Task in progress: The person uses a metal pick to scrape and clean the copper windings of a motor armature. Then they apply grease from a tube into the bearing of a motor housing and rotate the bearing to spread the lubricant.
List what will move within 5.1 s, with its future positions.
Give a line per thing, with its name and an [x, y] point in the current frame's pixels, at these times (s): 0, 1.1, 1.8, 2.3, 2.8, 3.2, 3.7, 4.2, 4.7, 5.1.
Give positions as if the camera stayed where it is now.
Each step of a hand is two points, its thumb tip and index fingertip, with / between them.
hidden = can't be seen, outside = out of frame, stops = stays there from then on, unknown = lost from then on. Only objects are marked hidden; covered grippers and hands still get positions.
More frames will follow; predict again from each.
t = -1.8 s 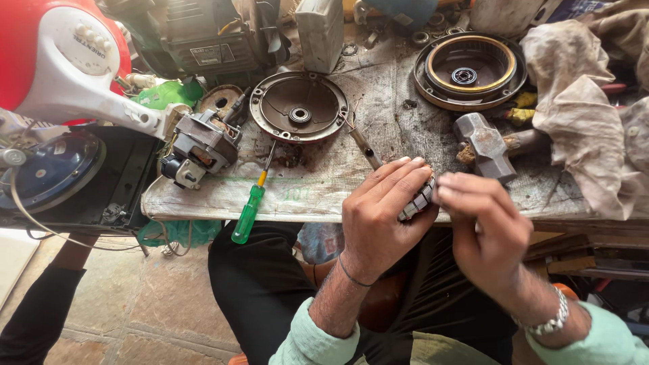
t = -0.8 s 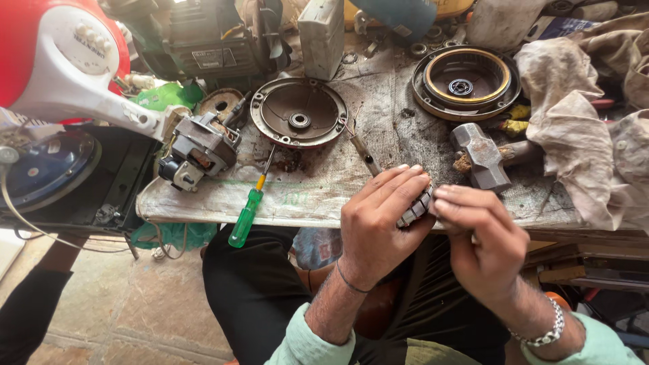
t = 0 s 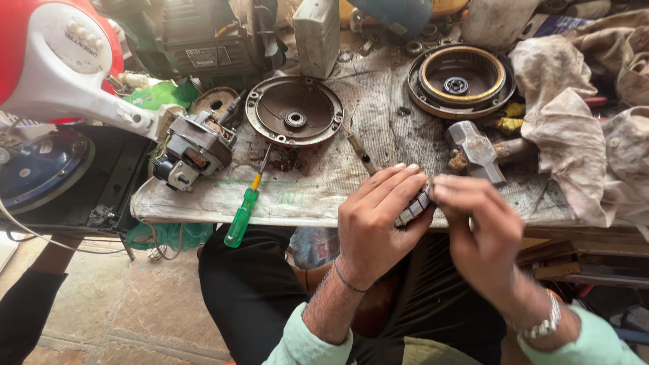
copper-wound motor armature with shaft: [410, 205] [410, 203] [400, 161] [403, 174] [402, 176] [404, 175] [406, 178] [408, 178] [411, 178] [415, 177]
dark folded piece of sandpaper: hidden [456, 199] [470, 196] [479, 193] [475, 194] [473, 198] [476, 198] [478, 198] [482, 196] [491, 179]
left hand: [426, 204]/[422, 174] [430, 202]/[421, 175] [416, 165]/[404, 151] [426, 184]/[411, 150] [424, 185]/[409, 155] [426, 186]/[411, 154] [426, 190]/[413, 156] [428, 189]/[415, 157] [429, 190]/[417, 155] [434, 189]/[421, 158]
right hand: [439, 197]/[437, 190] [448, 187]/[445, 179] [452, 188]/[455, 181] [466, 188]/[469, 183] [465, 189]/[466, 182] [461, 194]/[466, 187] [464, 193]/[472, 192] [467, 194]/[472, 192] [472, 189]/[475, 189] [474, 176]/[480, 159]

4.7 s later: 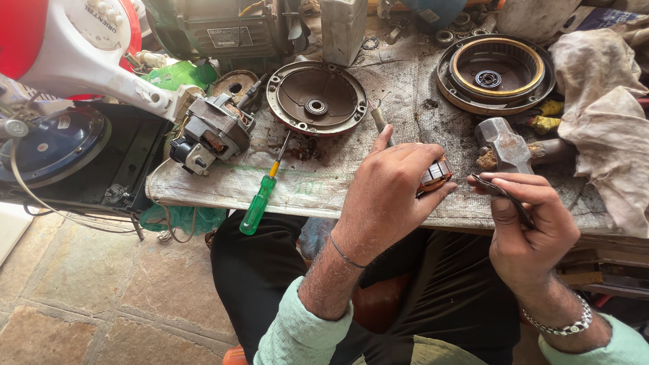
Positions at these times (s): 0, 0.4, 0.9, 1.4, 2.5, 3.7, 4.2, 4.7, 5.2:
copper-wound motor armature with shaft: [432, 175] [437, 174] [438, 175] [443, 186] [449, 185] [449, 180] [443, 185] [447, 188] [451, 185]
dark folded piece of sandpaper: [505, 198] [518, 180] [493, 182] [466, 186] [465, 188] [462, 189] [455, 186] [460, 193] [461, 185]
left hand: [450, 188]/[440, 152] [455, 188]/[445, 155] [457, 185]/[446, 153] [451, 181]/[450, 147] [449, 182]/[449, 154] [450, 184]/[450, 161] stops
right hand: [495, 190]/[499, 190] [501, 177]/[508, 159] [468, 172]/[478, 162] [462, 180]/[463, 166] [469, 182]/[460, 171] [473, 179]/[465, 173] [471, 180]/[462, 175] [478, 188]/[466, 182] [480, 184]/[472, 178]

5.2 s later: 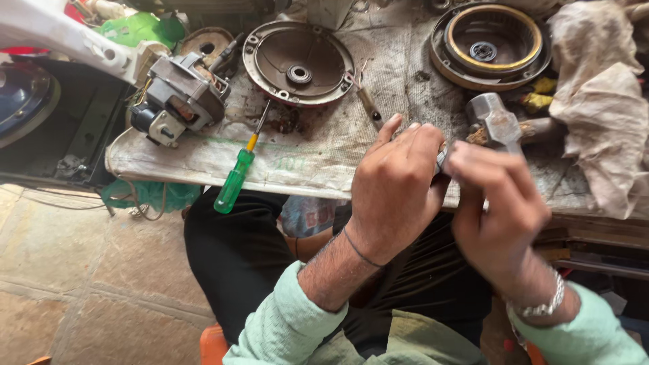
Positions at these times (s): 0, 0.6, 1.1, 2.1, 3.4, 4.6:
dark folded piece of sandpaper: [448, 164] [464, 168] [460, 165] [455, 170] [460, 162] [463, 158]
left hand: [436, 166]/[436, 141] [439, 164]/[441, 140] [440, 167]/[441, 142] [440, 164]/[444, 136] [443, 172]/[444, 140] [450, 169]/[445, 137]
right hand: [468, 163]/[461, 157] [467, 153]/[461, 146] [470, 158]/[459, 147] [469, 164]/[460, 158] [466, 156]/[459, 151] [469, 148]/[463, 138]

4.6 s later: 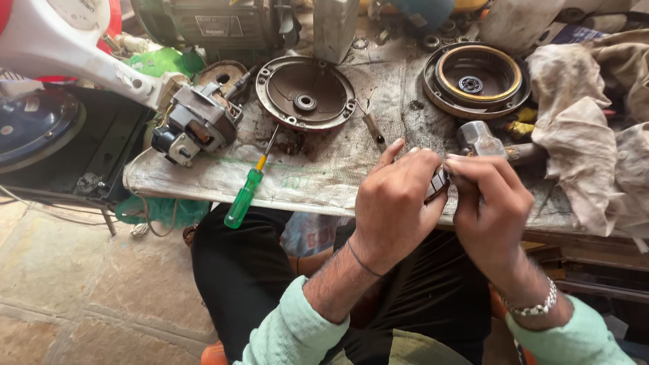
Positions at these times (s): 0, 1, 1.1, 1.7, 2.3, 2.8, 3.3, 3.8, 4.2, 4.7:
copper-wound motor armature with shaft: [434, 184] [431, 185] [432, 188] [424, 189] [419, 187] [418, 188] [416, 189] [406, 196] [392, 193] [385, 191]
dark folded piece of sandpaper: [456, 179] [456, 181] [454, 191] [450, 188] [428, 202] [432, 194] [434, 188] [422, 188] [401, 209] [401, 195]
left hand: [444, 189]/[438, 159] [442, 187]/[436, 160] [438, 188]/[437, 164] [437, 185]/[431, 164] [431, 186]/[429, 163] [434, 187]/[430, 163] [430, 189]/[429, 164] [420, 193]/[421, 165] [405, 192]/[408, 164] [399, 192]/[400, 166]
right hand: [461, 170]/[455, 161] [459, 172]/[452, 163] [459, 176]/[450, 170] [459, 181]/[447, 169] [453, 196]/[438, 183] [459, 198]/[440, 186] [453, 186]/[439, 178] [440, 190]/[430, 180] [420, 208]/[410, 198] [416, 210]/[407, 191]

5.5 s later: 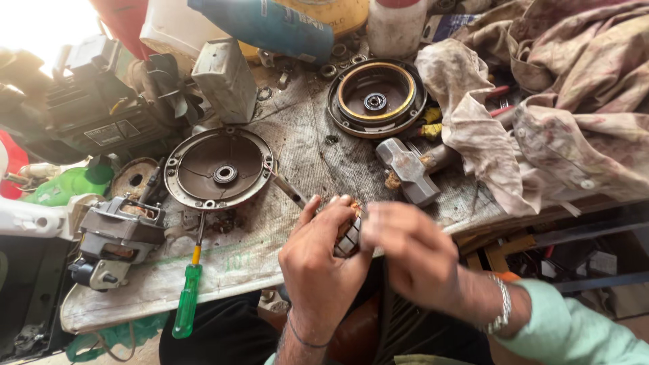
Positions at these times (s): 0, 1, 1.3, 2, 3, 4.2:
copper-wound motor armature with shaft: [346, 232] [335, 235] [332, 235] [344, 233] [353, 231] [361, 232]
dark folded piece of sandpaper: [365, 233] [352, 234] [347, 248] [360, 238] [373, 223] [380, 236]
left hand: [363, 227]/[349, 207] [351, 228]/[338, 208] [352, 228]/[338, 210] [363, 235]/[348, 211] [370, 229]/[353, 213] [379, 228]/[362, 209]
right hand: [396, 231]/[372, 223] [360, 244]/[356, 227] [372, 251]/[354, 236] [386, 243]/[365, 235] [403, 225]/[379, 216] [395, 226]/[378, 220]

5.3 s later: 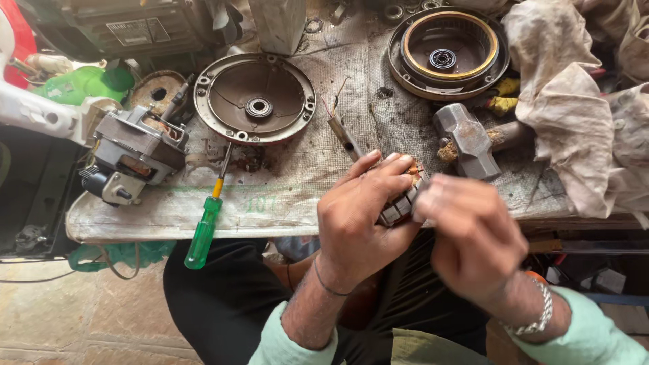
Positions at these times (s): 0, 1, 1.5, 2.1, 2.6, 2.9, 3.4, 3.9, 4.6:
dark folded piece of sandpaper: [421, 200] [426, 196] [421, 196] [421, 183] [411, 205] [406, 208] [410, 196] [413, 194] [418, 189]
left hand: [420, 199]/[407, 177] [421, 202]/[410, 174] [421, 201]/[413, 155] [416, 198]/[407, 153] [423, 191]/[406, 152] [421, 194]/[404, 150] [419, 197]/[403, 157] [413, 193]/[403, 162] [415, 194]/[405, 166]
right hand: [447, 201]/[428, 192] [439, 191]/[432, 191] [443, 192]/[429, 187] [445, 189]/[430, 180] [439, 201]/[418, 194] [428, 203]/[413, 198] [439, 202]/[417, 196] [443, 193]/[421, 187] [441, 184]/[425, 182]

